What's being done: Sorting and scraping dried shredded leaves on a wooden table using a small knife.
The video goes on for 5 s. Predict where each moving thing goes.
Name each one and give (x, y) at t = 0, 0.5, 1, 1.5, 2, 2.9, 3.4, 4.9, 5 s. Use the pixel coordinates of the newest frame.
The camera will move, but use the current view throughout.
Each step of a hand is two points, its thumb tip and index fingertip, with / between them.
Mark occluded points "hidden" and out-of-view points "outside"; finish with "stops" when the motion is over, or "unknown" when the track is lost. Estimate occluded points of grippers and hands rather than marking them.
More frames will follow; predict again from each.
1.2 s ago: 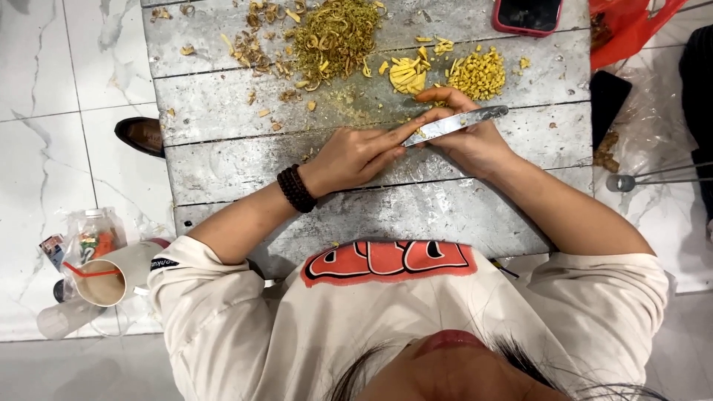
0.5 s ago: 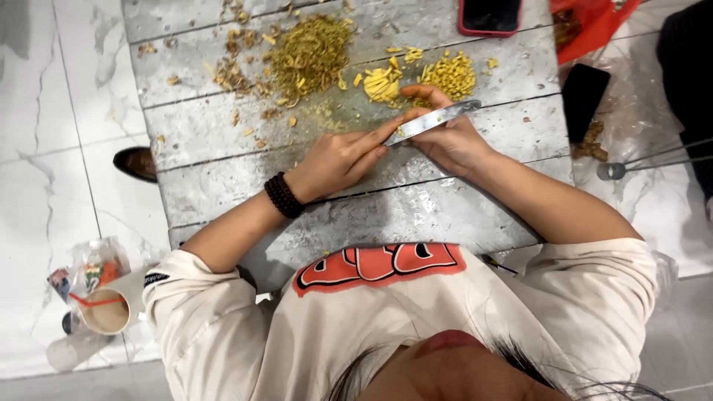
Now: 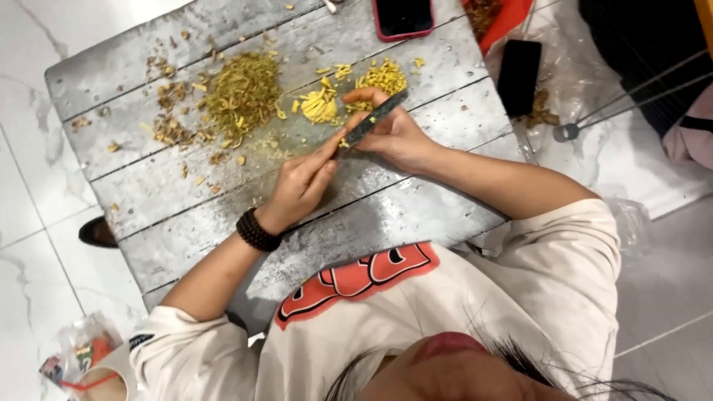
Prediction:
small knife with orange handle: (356, 131) (362, 133) (351, 134) (356, 134) (357, 137) (360, 134) (359, 136) (334, 110) (338, 114)
left hand: (334, 162)/(346, 133) (332, 166)/(343, 139) (330, 164)/(334, 130) (332, 164)/(335, 130) (336, 164)/(341, 130) (335, 163)/(343, 132) (338, 165)/(349, 135) (327, 150)/(317, 114) (330, 150)/(319, 116)
right hand: (348, 144)/(343, 94) (346, 148)/(342, 101) (356, 131)/(352, 87) (360, 136)/(351, 96) (359, 142)/(351, 97) (355, 144)/(349, 101) (355, 146)/(348, 103) (390, 79)/(389, 73) (371, 105)/(369, 96)

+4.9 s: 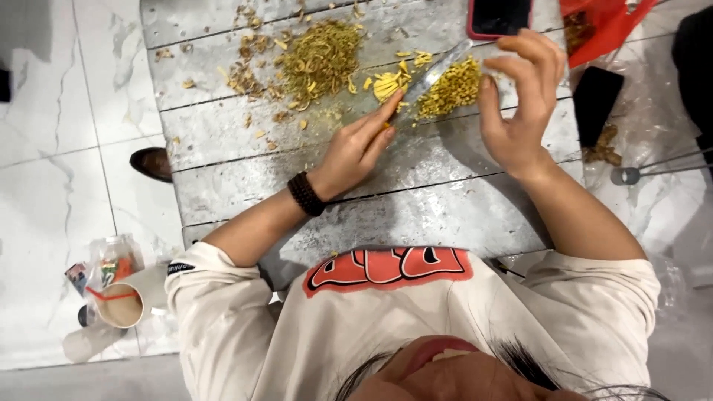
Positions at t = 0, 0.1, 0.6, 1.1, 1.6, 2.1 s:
small knife with orange handle: (412, 94) (415, 98) (408, 113) (405, 110) stops
right hand: (481, 74)/(482, 68) (452, 97)/(453, 87) (399, 144)/(400, 97) (407, 134)/(408, 108) (393, 151)/(389, 113) (416, 115)/(419, 97)

